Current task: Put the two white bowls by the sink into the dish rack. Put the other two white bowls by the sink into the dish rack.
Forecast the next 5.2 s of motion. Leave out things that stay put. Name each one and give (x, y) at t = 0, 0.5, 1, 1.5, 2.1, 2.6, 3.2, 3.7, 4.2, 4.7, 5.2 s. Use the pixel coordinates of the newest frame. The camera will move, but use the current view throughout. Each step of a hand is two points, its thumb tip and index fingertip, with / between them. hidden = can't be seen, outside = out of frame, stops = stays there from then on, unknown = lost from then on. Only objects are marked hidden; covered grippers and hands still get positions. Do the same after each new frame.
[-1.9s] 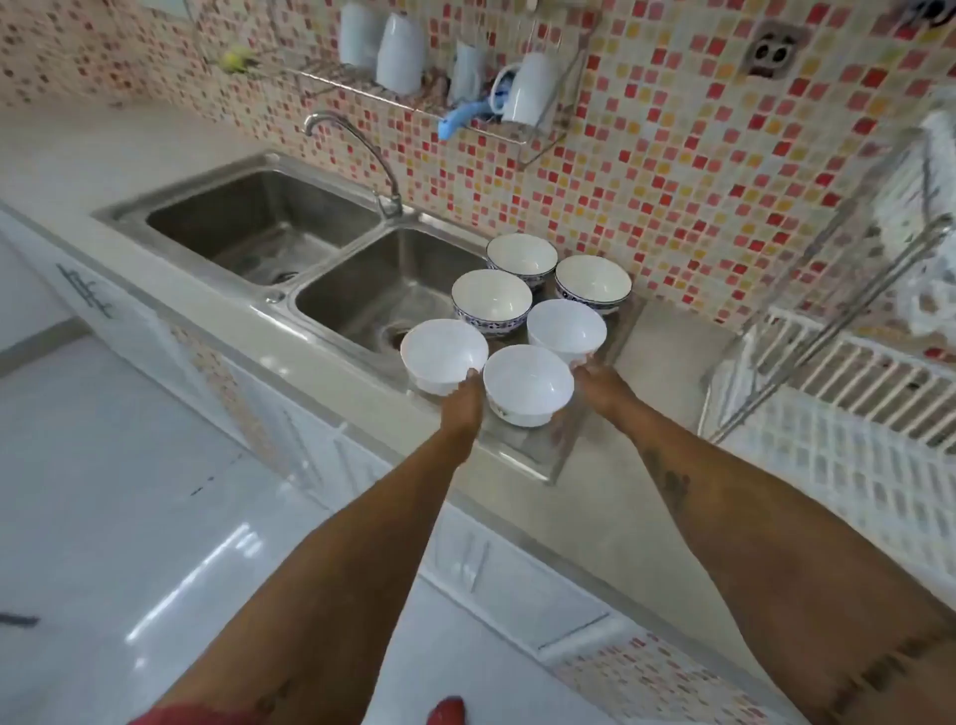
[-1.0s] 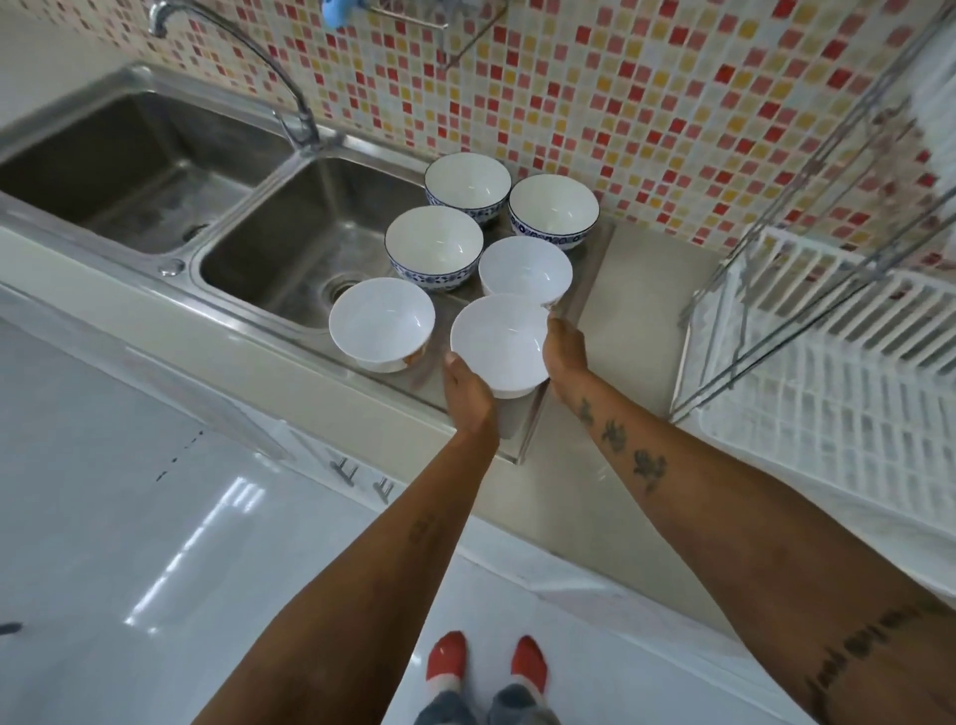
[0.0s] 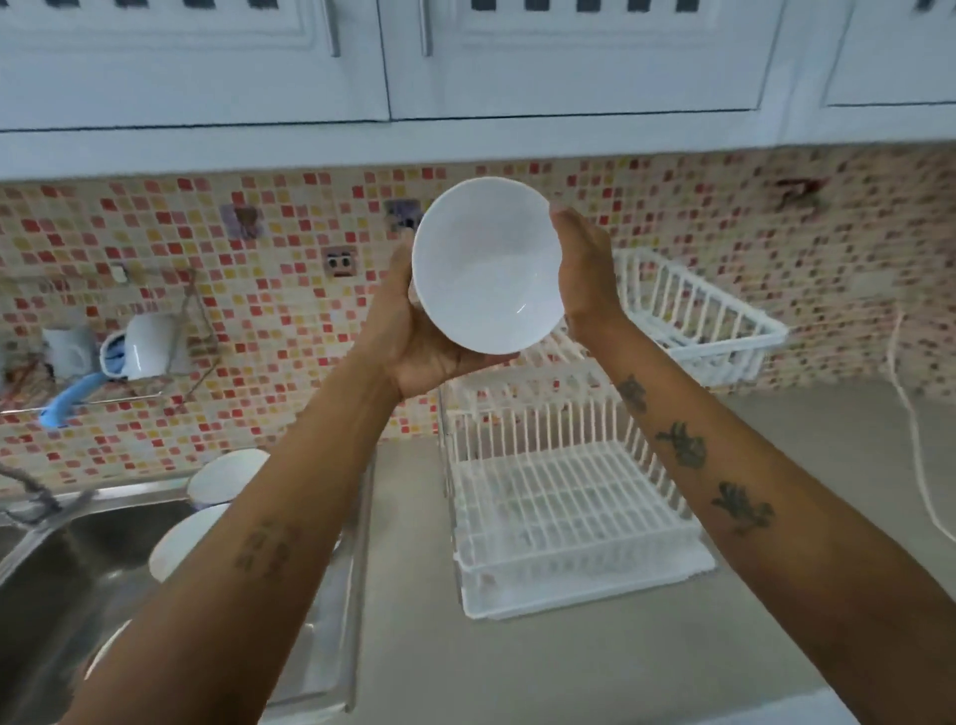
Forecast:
white bowl with cartoon print: (490, 266) (676, 270) (665, 317) (654, 330) stops
white bowl with cartoon print: (105, 649) (105, 649) (105, 649) (105, 649) (105, 649) (105, 649) (147, 645) (168, 476) (472, 223) (679, 224) (665, 288)
left hand: (427, 241)/(488, 258) (705, 282)/(642, 246) (683, 344)/(627, 292) (618, 241)/(580, 243) (41, 373)/(95, 377) outside/(40, 661) (66, 691)/(106, 661) (86, 490)/(115, 476) (406, 208)/(447, 215) (657, 196)/(628, 198) (681, 316)/(644, 269)
right hand: (549, 214)/(531, 230) (677, 214)/(673, 244) (666, 300)/(663, 295) (631, 209)/(615, 208) (167, 304)/(148, 307) (217, 559)/(222, 559) (197, 597)/(200, 609) (247, 437)/(228, 448) (538, 200)/(524, 215) (761, 192)/(700, 212) (679, 260)/(671, 259)

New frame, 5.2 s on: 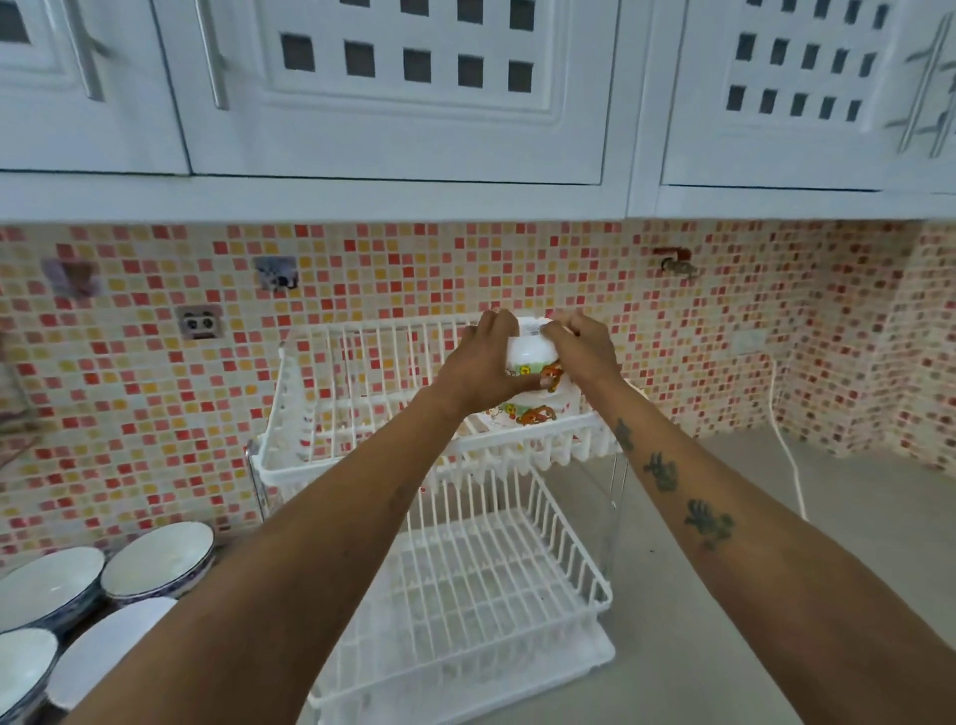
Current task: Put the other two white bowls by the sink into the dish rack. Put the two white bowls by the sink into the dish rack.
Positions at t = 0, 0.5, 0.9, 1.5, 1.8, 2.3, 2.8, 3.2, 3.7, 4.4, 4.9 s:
white bowl with cartoon print: (530, 356) (526, 378) (522, 398) stops
white bowl with cartoon print: (105, 650) (105, 650) (105, 650) (105, 650) (105, 650) (129, 652) (104, 589) (15, 431) (360, 293) (537, 355) (535, 374)
left hand: (549, 384)/(514, 335) (528, 396)/(505, 351) (232, 273)/(241, 302) outside outside/(16, 691) (54, 671)/(87, 677) (38, 609)/(112, 597) outside/(48, 430) (297, 274)/(353, 283) (540, 396)/(528, 331) (540, 416)/(527, 349)
right hand: (544, 326)/(539, 325) (549, 341)/(542, 341) (291, 308)/(266, 312) (101, 503)/(42, 555) (177, 535)/(153, 578) (167, 569)/(179, 587) (137, 504)/(161, 526) (47, 333)/(91, 342) (422, 209)/(421, 229) (552, 313)/(545, 347) (555, 340)/(558, 357)

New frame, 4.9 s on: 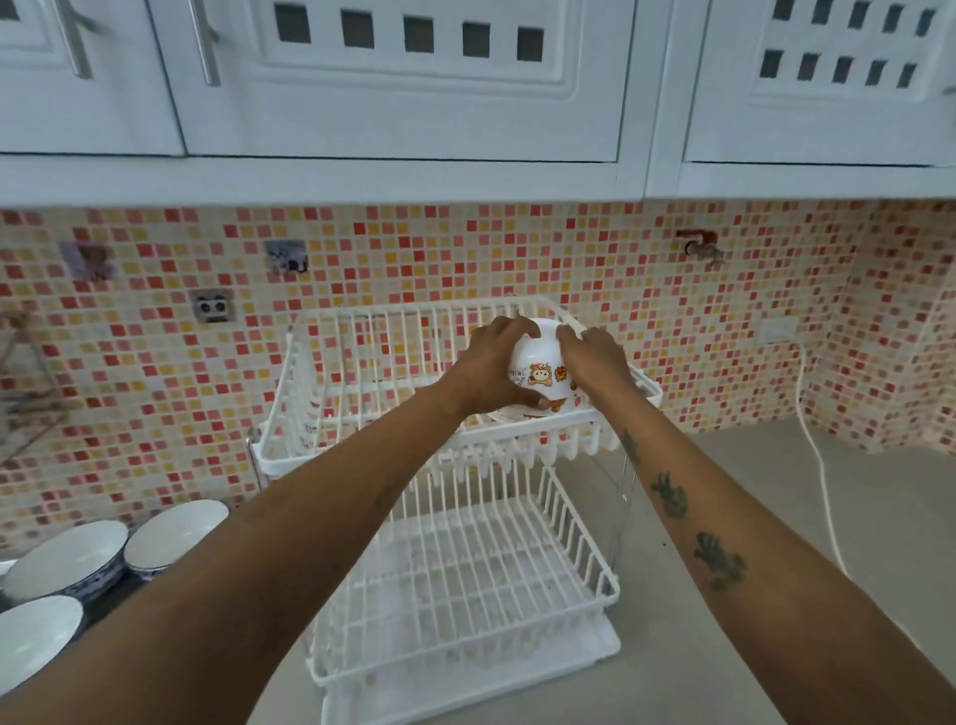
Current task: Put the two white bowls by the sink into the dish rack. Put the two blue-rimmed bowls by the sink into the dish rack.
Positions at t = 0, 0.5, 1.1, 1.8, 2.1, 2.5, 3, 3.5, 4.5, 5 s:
blue-rimmed patterned bowl: (33, 640) (33, 640) (33, 640) (33, 640) (33, 640) (13, 658) (17, 649) (18, 454) (391, 341) (391, 391)
left hand: (546, 406)/(535, 337) (545, 402)/(534, 337) (250, 309)/(247, 306) outside outside outside outside outside (371, 297)/(354, 324) (418, 415)/(356, 354)
right hand: (564, 328)/(569, 345) (566, 328)/(560, 344) (280, 282)/(270, 273) outside (67, 566)/(89, 580) (57, 581)/(53, 604) (56, 571)/(51, 589) (85, 390)/(61, 391) (443, 263)/(422, 320) (392, 354)/(389, 373)

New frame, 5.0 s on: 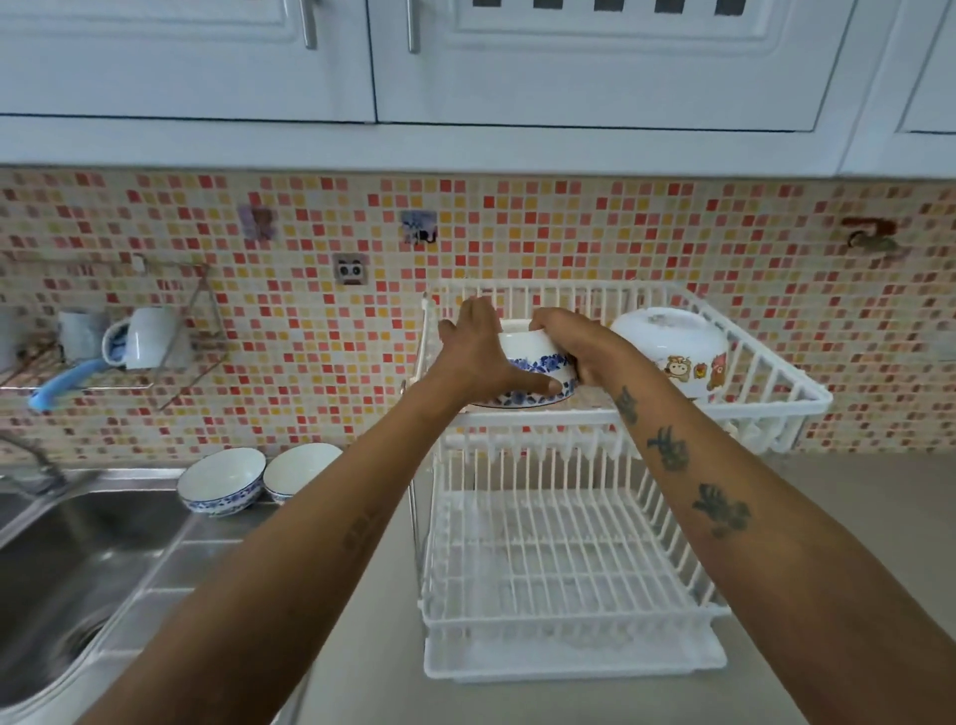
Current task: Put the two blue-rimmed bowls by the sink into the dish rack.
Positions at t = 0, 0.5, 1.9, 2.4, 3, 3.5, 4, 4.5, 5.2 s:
blue-rimmed patterned bowl: (527, 363) (533, 372) hidden hidden (517, 400) stops
blue-rimmed patterned bowl: (302, 472) (302, 472) (302, 472) (300, 471) (269, 421) (201, 336) (484, 263) (528, 307) (523, 357)
left hand: (554, 390)/(494, 324) (543, 404)/(492, 327) (235, 470)/(257, 480) (273, 474)/(281, 481) (229, 424)/(247, 420) unknown
right hand: (530, 327)/(522, 346) (550, 342)/(551, 345) (333, 438)/(339, 448) (331, 479)/(336, 454) (304, 440)/(320, 404) (300, 338)/(267, 257) (563, 251)/(558, 204) (549, 240)/(538, 286) (526, 323)/(534, 344)

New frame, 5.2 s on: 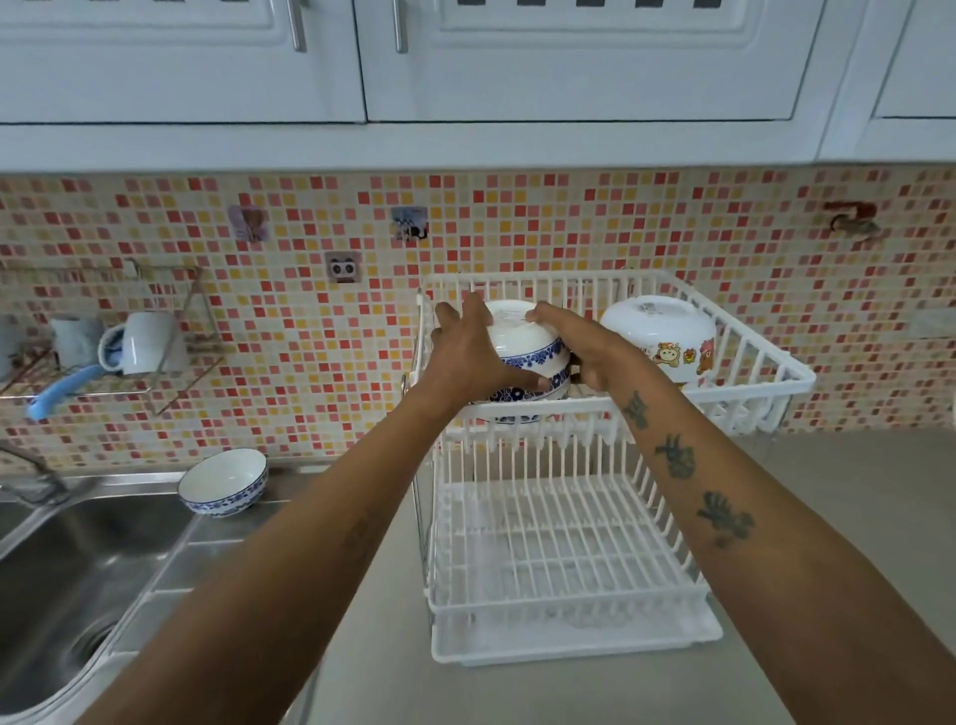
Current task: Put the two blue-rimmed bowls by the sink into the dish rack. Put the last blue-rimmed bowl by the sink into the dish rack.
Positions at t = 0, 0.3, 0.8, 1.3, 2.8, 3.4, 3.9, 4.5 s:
blue-rimmed patterned bowl: (518, 348) (521, 347) (507, 368) stops
blue-rimmed patterned bowl: (223, 481) (223, 481) (223, 481) (223, 481) (234, 475) (208, 380) (415, 268) (509, 269)
left hand: (546, 386)/(484, 313) (550, 395)/(486, 313) (427, 310)/(403, 303) (90, 427)/(117, 442) (163, 481)/(207, 466) (180, 381)/(223, 362) (334, 223)/(431, 278) (525, 276)/(470, 233)
right hand: (520, 315)/(528, 335) (530, 322)/(529, 333) (485, 255)/(462, 257) (177, 360)/(147, 368) (266, 437)/(271, 452) (262, 310)/(249, 334) (511, 191)/(488, 228) (560, 184)/(531, 235)

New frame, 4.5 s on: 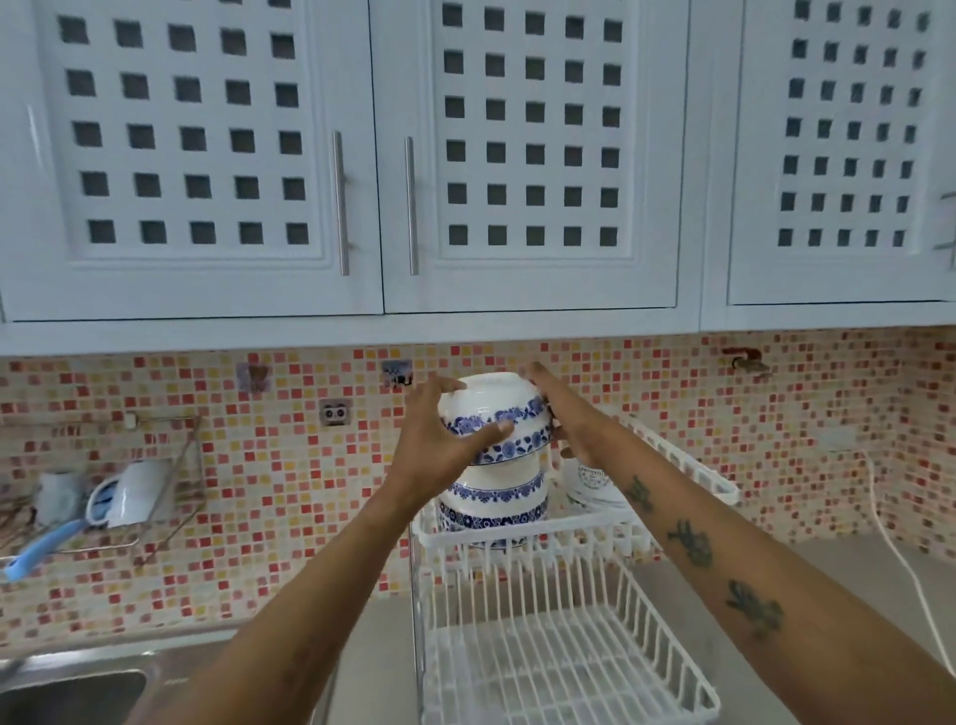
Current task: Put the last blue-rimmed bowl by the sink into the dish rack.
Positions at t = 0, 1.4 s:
blue-rimmed patterned bowl: (496, 417) (499, 469)
left hand: (511, 423)/(465, 392) (521, 489)/(474, 444)
right hand: (528, 358)/(508, 389) (511, 426)/(517, 437)

